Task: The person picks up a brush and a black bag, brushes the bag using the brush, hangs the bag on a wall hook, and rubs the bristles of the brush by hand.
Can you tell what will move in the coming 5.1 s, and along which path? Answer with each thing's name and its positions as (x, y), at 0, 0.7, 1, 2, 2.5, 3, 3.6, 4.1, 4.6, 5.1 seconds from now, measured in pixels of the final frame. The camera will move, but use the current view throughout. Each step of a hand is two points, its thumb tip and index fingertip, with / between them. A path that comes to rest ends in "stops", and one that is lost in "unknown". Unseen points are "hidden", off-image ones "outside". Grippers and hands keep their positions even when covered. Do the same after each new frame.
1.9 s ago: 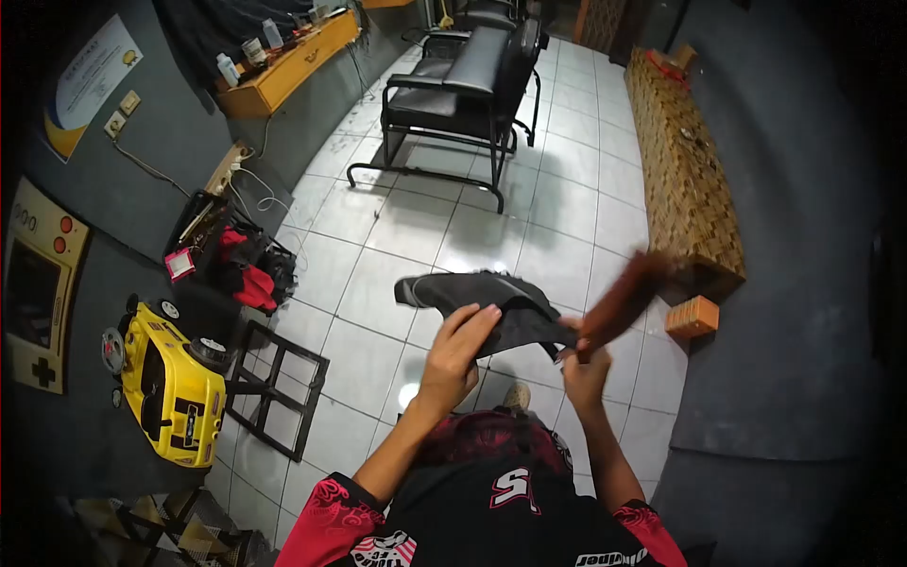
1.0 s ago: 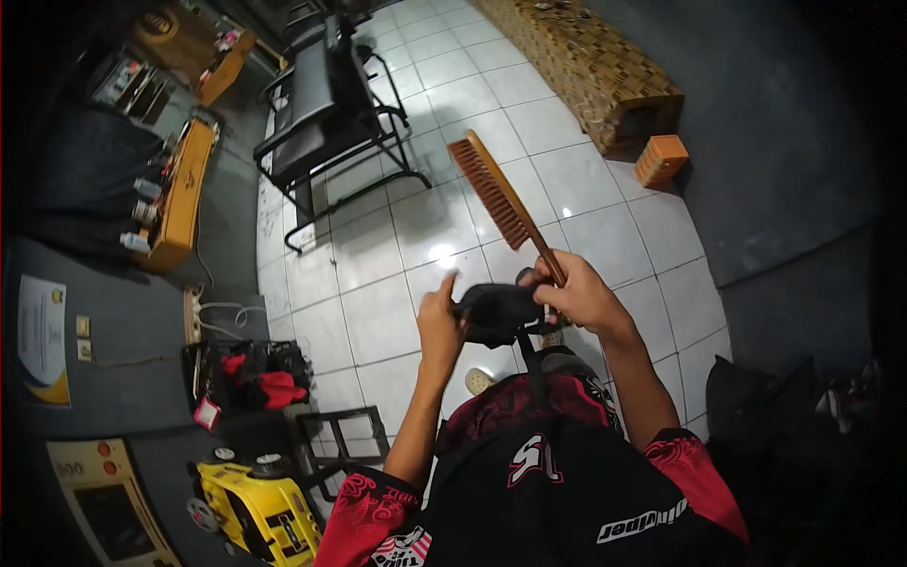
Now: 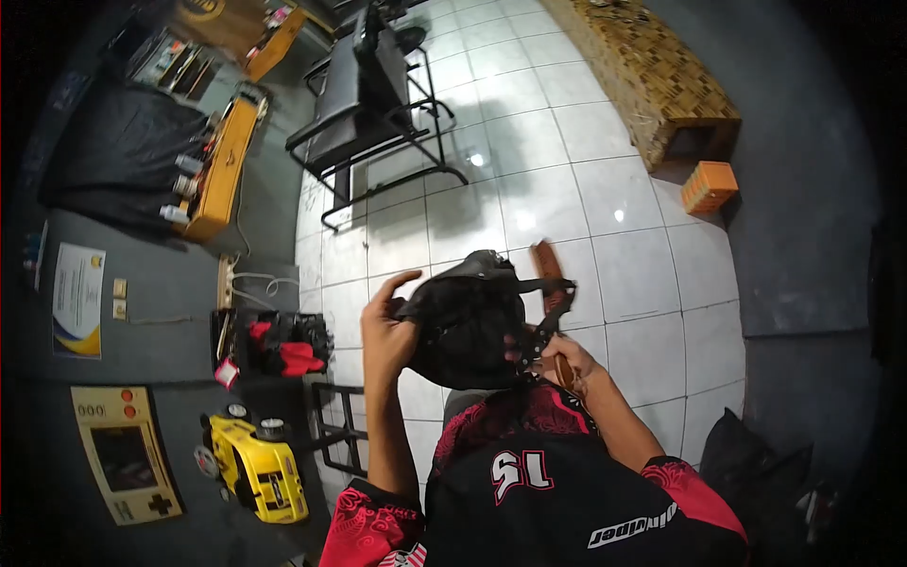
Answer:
wooden hand brush: (554, 305) (497, 239) (492, 285) (477, 305) (444, 366) (434, 407) (378, 353) (351, 381) (510, 389) (375, 393)
black fabric bag with straps: (468, 326) (537, 348) (509, 354) (418, 386) (404, 431) (398, 462) (398, 459) (337, 435) (296, 427) (340, 398)
left hand: (425, 303)/(421, 279) (503, 373)/(515, 359) (470, 343)/(484, 328) (367, 382)/(346, 365) (390, 438)/(373, 404) (411, 448)/(418, 435) (399, 472)/(393, 468) (316, 420)/(334, 430) (238, 437)/(242, 411) (271, 399)/(286, 400)
right hand: (543, 352)/(519, 325) (529, 288)/(524, 270) (544, 365)/(542, 309) (469, 355)/(480, 347) (439, 404)/(448, 390) (429, 470)/(447, 426) (402, 393)/(412, 386) (380, 424)/(393, 422) (511, 381)/(524, 383) (415, 389)/(422, 382)

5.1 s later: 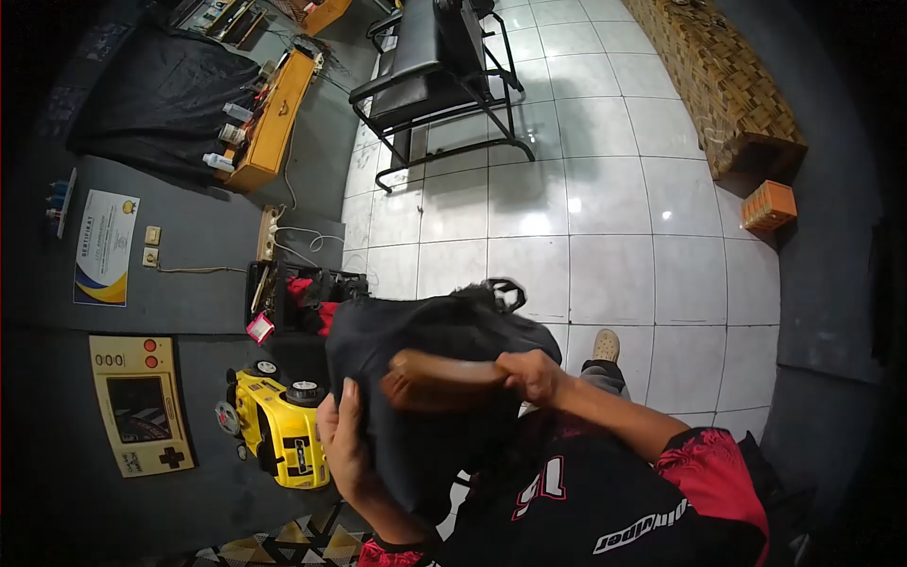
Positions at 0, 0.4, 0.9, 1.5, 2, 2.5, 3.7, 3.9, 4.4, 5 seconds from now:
wooden hand brush: (453, 378) (572, 344) (480, 342) (486, 320) (551, 385) (416, 401) (549, 394) (535, 382) (459, 424) (512, 404)
black fabric bag with straps: (432, 390) (400, 401) (423, 406) (427, 408) (374, 418) (392, 403) (379, 403) (387, 401) stops
left hand: (345, 386)/(363, 388) (319, 398)/(333, 395) (354, 395)/(362, 400) (367, 379)/(386, 387) (307, 388)/(320, 361) (318, 389)/(332, 364) (292, 408)/(275, 371) (309, 384)/(289, 347) (302, 373)/(316, 348) (300, 343)/(323, 324)
right hand: (500, 378)/(506, 370) (582, 354)/(588, 362) (513, 375)/(518, 370) (517, 374)/(516, 379) (562, 389)/(570, 391) (469, 403)/(468, 396) (566, 377)/(564, 374) (563, 376)/(568, 360) (490, 404)/(484, 388) (542, 366)/(550, 358)

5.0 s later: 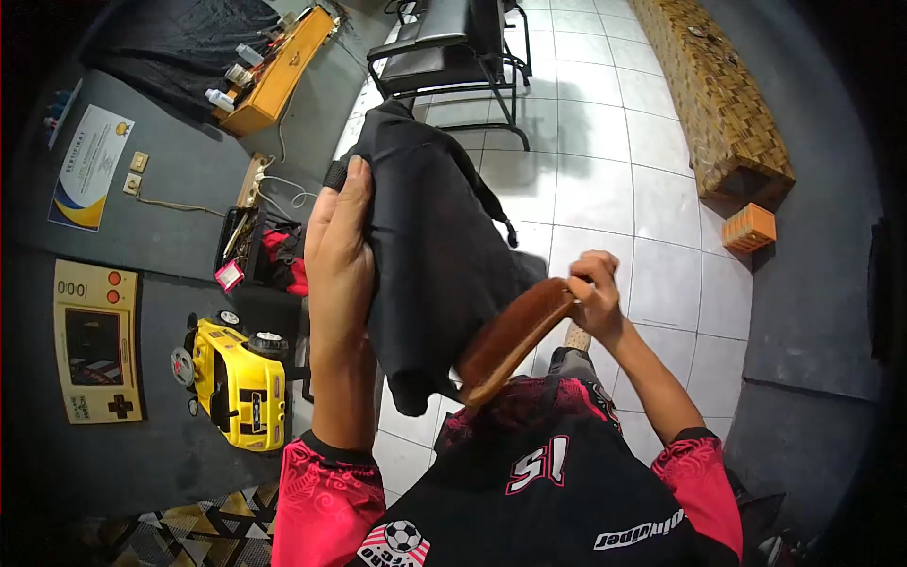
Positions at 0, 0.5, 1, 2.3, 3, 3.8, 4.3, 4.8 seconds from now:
wooden hand brush: (522, 333) (533, 337) (486, 358) (524, 302) (512, 358) (496, 316) (447, 343) (522, 334)
black fabric bag with straps: (432, 255) (365, 282) (377, 299) (384, 281) (419, 274) (445, 277) (439, 298) (441, 294)
left hand: (350, 169)/(375, 164) (302, 246)/(288, 215) (304, 270)/(291, 235) (309, 237)/(306, 220) (317, 232)/(346, 232) (338, 241)/(348, 215) (346, 256)/(348, 240) (327, 269)/(331, 233)
right hand: (553, 297)/(567, 283) (561, 340)/(573, 330) (505, 353)/(505, 339) (544, 325)/(551, 319) (508, 361)/(525, 374) (513, 338)/(515, 330) (485, 321)/(474, 308) (518, 330)/(526, 339)

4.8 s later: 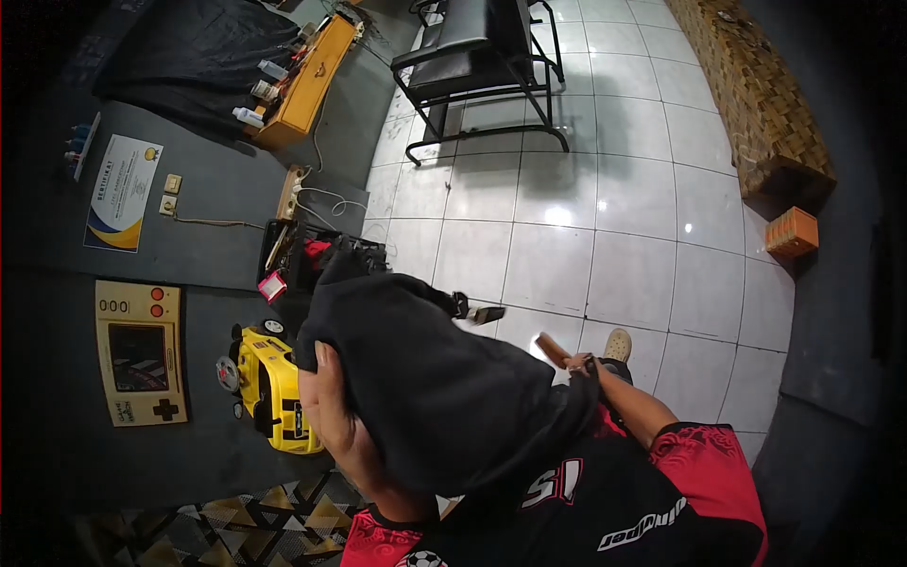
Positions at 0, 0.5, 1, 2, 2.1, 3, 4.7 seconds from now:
wooden hand brush: (557, 353) (504, 351) (570, 338) (526, 308) (550, 335) (559, 340) (532, 353)
black fabric bag with straps: (439, 383) (492, 365) (479, 374) (512, 403) (494, 409) (476, 411) (419, 386)
left hand: (331, 366)/(335, 325) (429, 339)/(434, 304) (410, 382)/(377, 330) (448, 389)/(457, 329) (416, 393)/(432, 336) (398, 423)/(367, 357) (299, 402)/(260, 368)
right hand: (553, 349)/(561, 358) (519, 348)/(514, 334) (574, 342)/(577, 362) (543, 335)/(554, 341) (553, 345)/(563, 350) (570, 356)/(570, 350) (553, 366)/(559, 373)

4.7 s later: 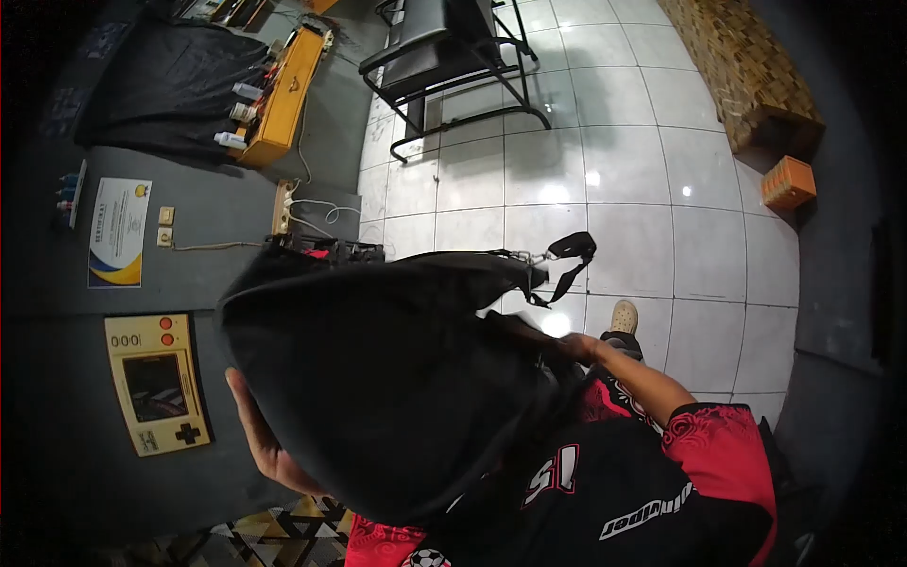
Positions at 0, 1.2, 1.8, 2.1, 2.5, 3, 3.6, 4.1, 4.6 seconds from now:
wooden hand brush: (531, 335) (564, 351) (524, 383) (592, 328) (570, 364) (528, 339) (462, 397) (543, 438) (586, 449)
black fabric bag with straps: (390, 376) (372, 330) (316, 337) (333, 348) (374, 356) (444, 373) (489, 431) (517, 449) (552, 488)
left hand: (278, 400)/(243, 372) (312, 358)/(290, 310) (283, 319)/(247, 284) (273, 328)/(292, 324) (310, 303)/(325, 295) (446, 426)/(467, 408) (493, 429)/(499, 430) (531, 454)/(534, 452) (526, 496)/(535, 493)
right hand: (553, 345)/(562, 352) (588, 330)/(586, 329) (545, 348)/(534, 347) (615, 336)/(611, 331) (512, 410)/(499, 403) (497, 377)/(494, 357) (462, 429)/(469, 427) (536, 466)/(533, 466) (589, 475)/(589, 475)

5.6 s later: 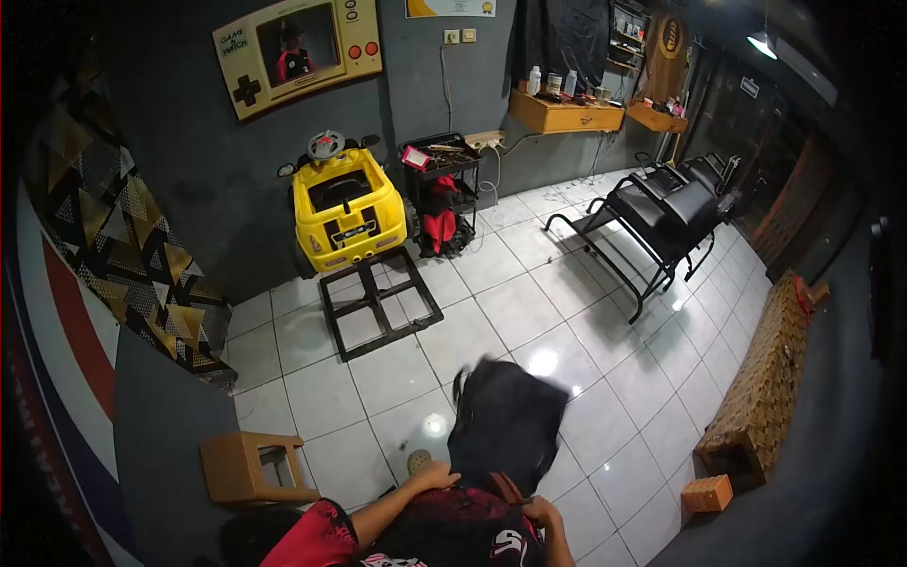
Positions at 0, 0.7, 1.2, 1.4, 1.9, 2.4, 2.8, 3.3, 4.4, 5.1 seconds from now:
wooden hand brush: (512, 493) (610, 452) (575, 429) (680, 422) (521, 465) (579, 415) (595, 424) (578, 417) (640, 449) (505, 447)
black fabric bag with straps: (507, 422) (531, 393) (492, 466) (525, 413) (475, 459) (497, 426) (542, 417) (526, 446) (502, 452) (476, 464)
left hand: (460, 477)/(443, 479) (475, 428)/(472, 415) (459, 433)/(458, 431) (475, 386)/(481, 364) (433, 456)/(423, 457) (452, 432)/(446, 408) (501, 455)/(505, 437) (512, 442)/(547, 413) (502, 457)/(495, 447) (439, 448)/(453, 443)
right hand: (523, 505)/(525, 507) (572, 446)/(571, 442) (551, 458)/(549, 461) (614, 432)/(615, 421) (517, 492)/(516, 498) (561, 439)/(562, 431) (567, 456)/(571, 447) (540, 467)/(551, 458) (593, 473)/(587, 484) (513, 487)/(520, 474)

